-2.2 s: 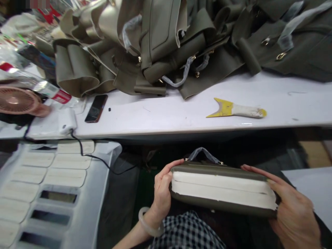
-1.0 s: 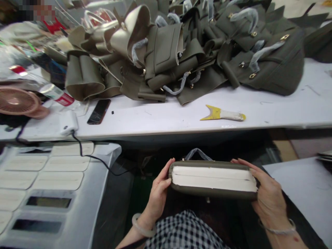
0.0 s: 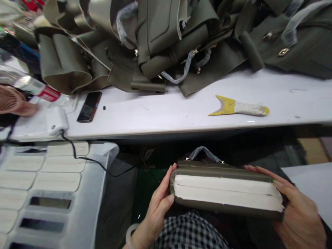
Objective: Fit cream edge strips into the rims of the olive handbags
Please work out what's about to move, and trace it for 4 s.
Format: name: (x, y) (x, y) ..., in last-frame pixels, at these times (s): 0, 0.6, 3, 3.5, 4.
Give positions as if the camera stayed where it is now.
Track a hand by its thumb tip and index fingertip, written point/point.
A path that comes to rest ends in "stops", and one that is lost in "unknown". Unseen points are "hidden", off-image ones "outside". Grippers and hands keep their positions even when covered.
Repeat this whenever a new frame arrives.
olive handbag with wrapped handle: (226, 191) (227, 191) hidden hidden (238, 185)
right hand: (272, 180)/(258, 170) (272, 180)/(258, 171) outside unknown

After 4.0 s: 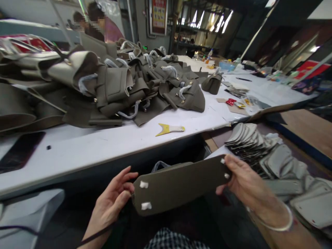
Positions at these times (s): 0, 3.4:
olive handbag with wrapped handle: (169, 167) (160, 169)

